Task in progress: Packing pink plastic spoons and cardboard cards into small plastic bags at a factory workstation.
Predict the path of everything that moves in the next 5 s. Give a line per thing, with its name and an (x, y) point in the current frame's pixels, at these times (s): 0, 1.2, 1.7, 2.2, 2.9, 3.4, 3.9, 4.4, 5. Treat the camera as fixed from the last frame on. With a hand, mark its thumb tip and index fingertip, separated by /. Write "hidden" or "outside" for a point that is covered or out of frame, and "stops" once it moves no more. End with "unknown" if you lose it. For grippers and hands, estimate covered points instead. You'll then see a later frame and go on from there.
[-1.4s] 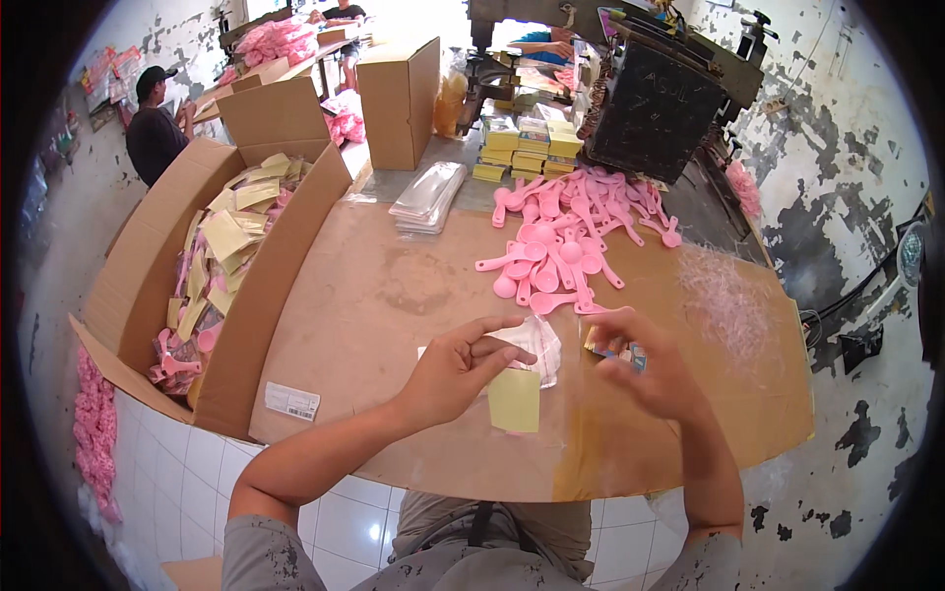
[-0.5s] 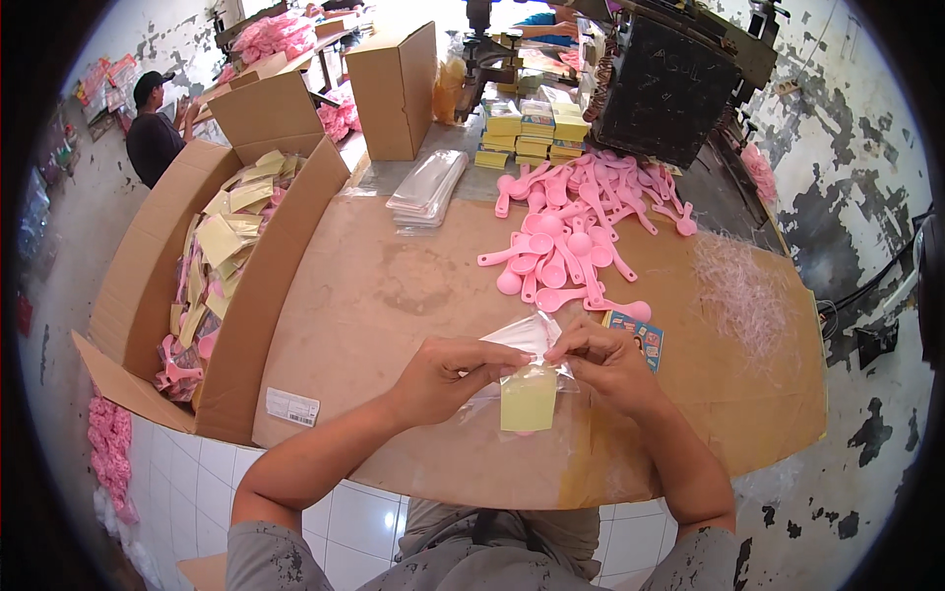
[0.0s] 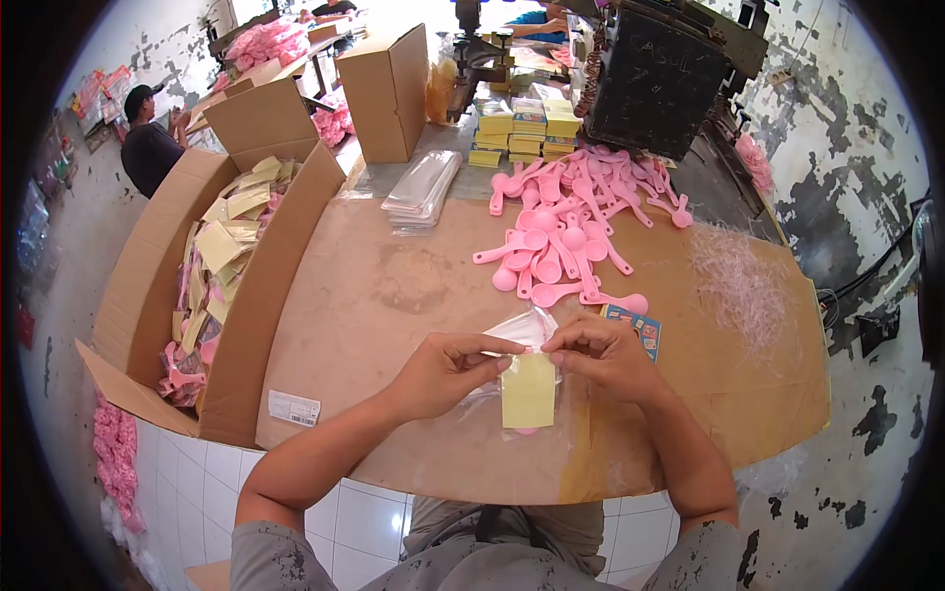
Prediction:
blue printed card with yellow back: (638, 331) (625, 332) (624, 332) (623, 331) (632, 332) (601, 328) (583, 330) (561, 366) (517, 392)
small clear plastic bag: hidden (489, 360) (489, 360) (489, 360) (489, 360) (512, 358) (492, 387) (510, 386) (507, 397)
pink plastic spoon: (616, 301) (616, 301) (616, 301) (616, 301) (616, 301) (616, 301) (616, 301) (616, 301) (596, 301)
left hand: (505, 359)/(521, 347) (492, 358)/(490, 318) (247, 224)/(235, 210) (227, 260)/(214, 264) (368, 237)/(366, 229) (504, 351)/(499, 337) (517, 351)/(521, 305) (528, 366)/(529, 318) (527, 370)/(533, 325)
right hand: (554, 357)/(545, 345) (637, 333)/(647, 308) (630, 335)/(637, 311) (631, 335)/(638, 311) (644, 318)/(643, 299) (617, 324)/(616, 302) (601, 322)/(600, 299) (583, 348)/(579, 329) (597, 320)/(596, 308)

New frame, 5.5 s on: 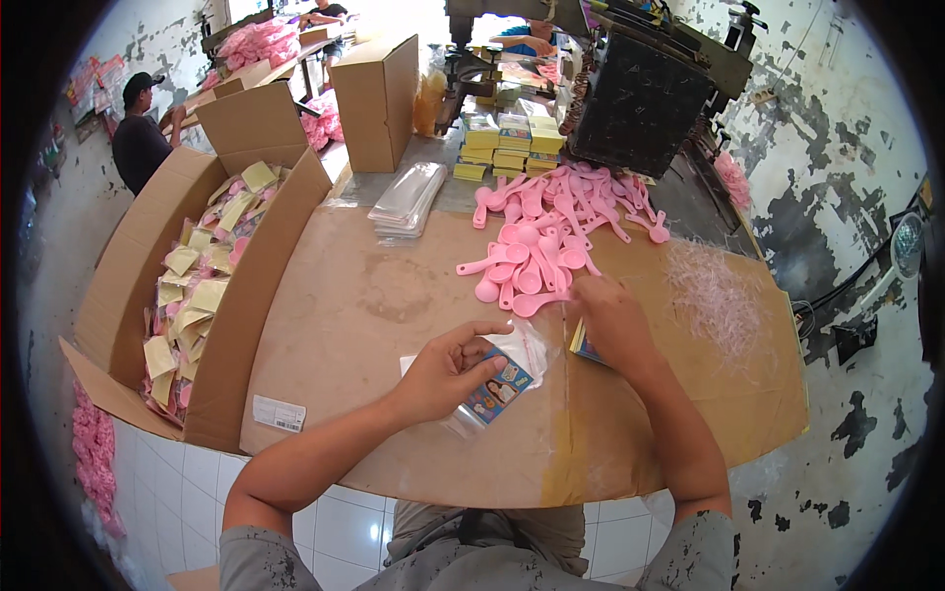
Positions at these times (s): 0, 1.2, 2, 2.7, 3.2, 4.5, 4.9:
blue printed card with yellow back: (496, 387) (497, 396) (498, 401) (493, 412) (530, 392) (510, 400) (505, 397)
small clear plastic bag: (489, 394) (493, 395) (498, 401) (488, 409) (526, 382) (508, 396) (504, 396)
pink plastic spoon: hidden (490, 396) (495, 400) (486, 409) (528, 374) (503, 436) (505, 434)
left hand: (502, 363)/(508, 326) (505, 365)/(514, 347) (512, 375)/(520, 354) (506, 374)/(522, 354) (501, 380)/(522, 337) (502, 353)/(515, 310) (497, 348)/(503, 308)
right hand: (582, 298)/(577, 285) (594, 291)/(592, 288) (703, 268)/(704, 266) (587, 338)/(576, 313) (545, 357)/(546, 350) (751, 308)/(757, 283) (643, 318)/(641, 281)

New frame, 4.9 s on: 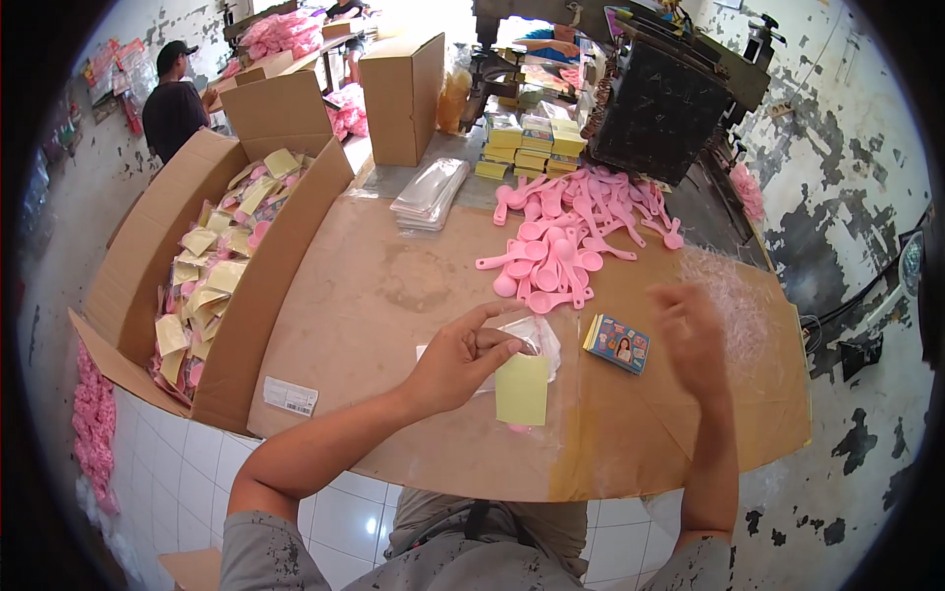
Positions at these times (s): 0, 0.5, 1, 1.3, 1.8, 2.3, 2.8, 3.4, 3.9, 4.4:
blue printed card with yellow back: (521, 390) (531, 383) (532, 387) (532, 387) (531, 363) hidden hidden hidden hidden hidden
small clear plastic bag: (521, 389) (531, 380) (532, 388) (532, 388) (531, 365) hidden hidden hidden hidden hidden
pink plastic spoon: (520, 427) (525, 418) (525, 419) (524, 421) (527, 398) hidden hidden hidden hidden hidden
blue printed card with yellow back: (619, 343) (619, 343) (619, 343) (619, 343) (619, 343) (625, 343) (625, 329) (587, 321) (552, 353) (517, 378)
small clear plastic bag: hidden hidden hidden hidden hidden (507, 363) (506, 363) (498, 369) (505, 377) (509, 384)
left hand: (517, 341)/(523, 303) (515, 349)/(526, 323) (510, 355)/(526, 345) (512, 354)/(524, 345) (518, 346)/(525, 321) (491, 320)/(492, 288) (503, 338)/(499, 330) (511, 345)/(508, 306) (524, 368)/(527, 321) (520, 354)/(527, 322)
right hand: (658, 321)/(658, 283) (553, 354)/(544, 339) (568, 359)/(555, 349) (563, 361)/(550, 350) (559, 361)/(549, 326) (634, 336)/(635, 317) (629, 333)/(634, 315) (590, 333)/(590, 308) (564, 350)/(562, 329) (579, 285)/(584, 272)

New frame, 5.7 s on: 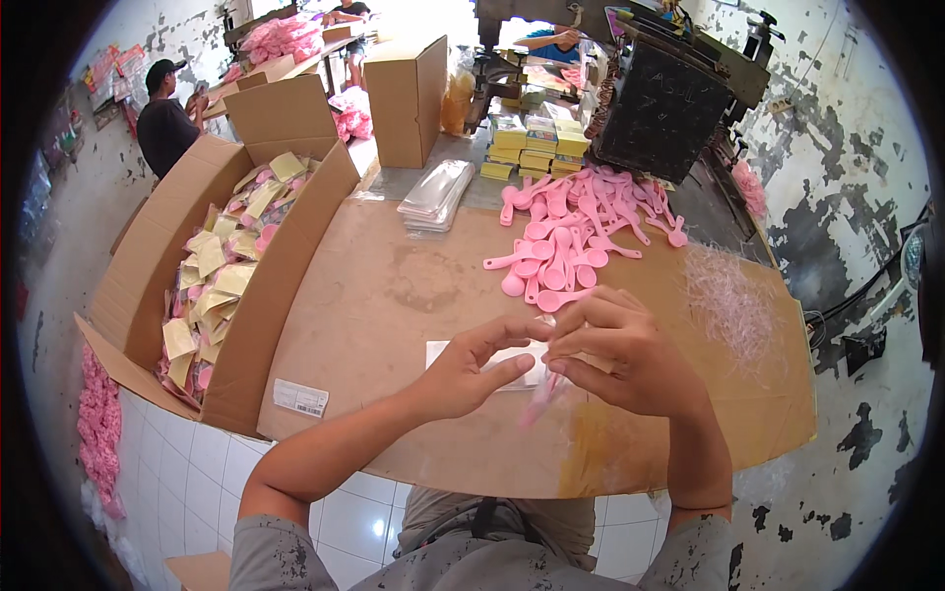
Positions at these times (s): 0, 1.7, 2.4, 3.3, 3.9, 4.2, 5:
blue printed card with yellow back: hidden (526, 410) (537, 379) (543, 381) (542, 371) (545, 365) hidden
small clear plastic bag: (543, 387) (528, 401) (537, 373) (542, 381) (542, 368) (544, 362) hidden
pink plastic spoon: (539, 402) (551, 375) (534, 408) (537, 414) (538, 404) (551, 405) hidden
left hand: (530, 368)/(549, 334) (533, 364)/(546, 327) (525, 346)/(535, 329) (517, 355)/(525, 341) (518, 342)/(521, 323) (519, 350)/(523, 332) (510, 349)/(506, 336)
right hand: (567, 361)/(559, 350) (753, 300)/(757, 278) (561, 349)/(551, 325) (574, 354)/(564, 343) (561, 368)/(553, 342) (578, 352)/(570, 331) (644, 328)/(648, 313)

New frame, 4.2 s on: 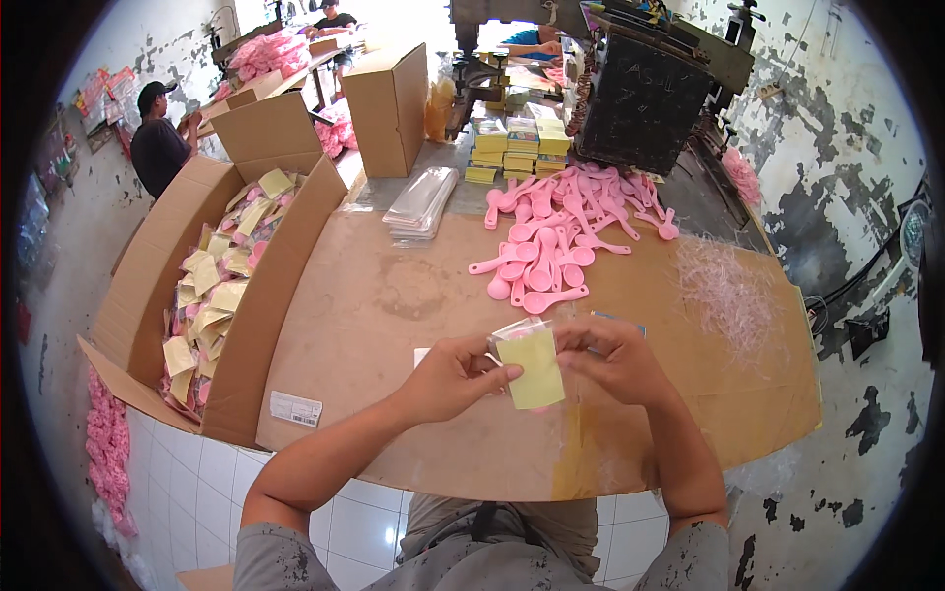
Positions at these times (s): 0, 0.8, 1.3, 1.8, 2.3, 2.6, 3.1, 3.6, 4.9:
blue printed card with yellow back: (623, 325) (622, 331) (537, 375) (568, 327) (541, 350) (525, 337) (490, 376) (485, 367) (533, 404)
small clear plastic bag: hidden (502, 362) (487, 366) (494, 375) (498, 386) (493, 389) (494, 380) (491, 375) (543, 393)
pink plastic spoon: (554, 297) (554, 297) (554, 297) (554, 297) (554, 297) (554, 297) (554, 301) (559, 315) (542, 405)
left hand: (505, 353)/(510, 336) (500, 353)/(495, 340) (486, 328)/(484, 319) (502, 344)/(496, 309) (517, 368)/(523, 334) (512, 356)/(515, 325) (511, 354)/(519, 335) (504, 352)/(509, 327) (524, 385)/(540, 344)
right hand: (566, 353)/(556, 333) (637, 325)/(640, 309) (550, 372)/(546, 358) (582, 326)/(581, 306) (552, 349)/(555, 325) (561, 332)/(559, 312) (572, 299)/(571, 288) (578, 320)/(573, 308) (574, 362)/(567, 354)

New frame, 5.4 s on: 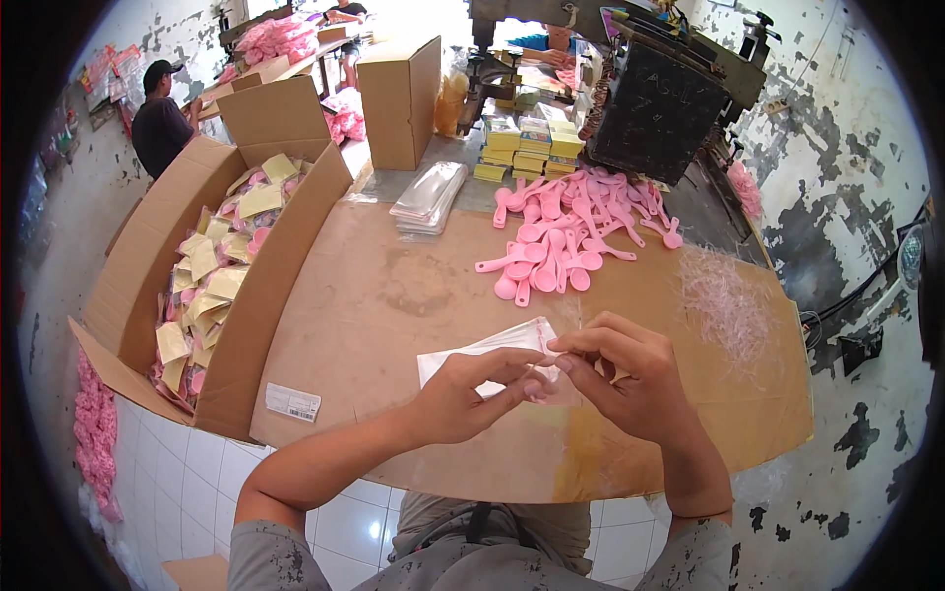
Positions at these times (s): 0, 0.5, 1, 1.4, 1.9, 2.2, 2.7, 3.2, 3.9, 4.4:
blue printed card with yellow back: (538, 416) (525, 422) (522, 434) (515, 416) (521, 409) (519, 410) (525, 399) (532, 388) stops
small clear plastic bag: (540, 383) (526, 403) (523, 419) (517, 401) (522, 396) (520, 392) (525, 389) stops
left hand: (532, 390)/(549, 354) (524, 365)/(537, 338) (523, 381)/(531, 347) (515, 364)/(526, 337) (513, 350)/(519, 320) (511, 348)/(515, 319) (511, 353)/(519, 343) stops
right hand: (570, 358)/(561, 341) (559, 337)/(558, 319) (543, 360)/(541, 342) (704, 299)/(702, 296) (709, 314)/(714, 286) (541, 376)/(529, 342) (547, 368)/(539, 354) (557, 353)/(546, 345) stops

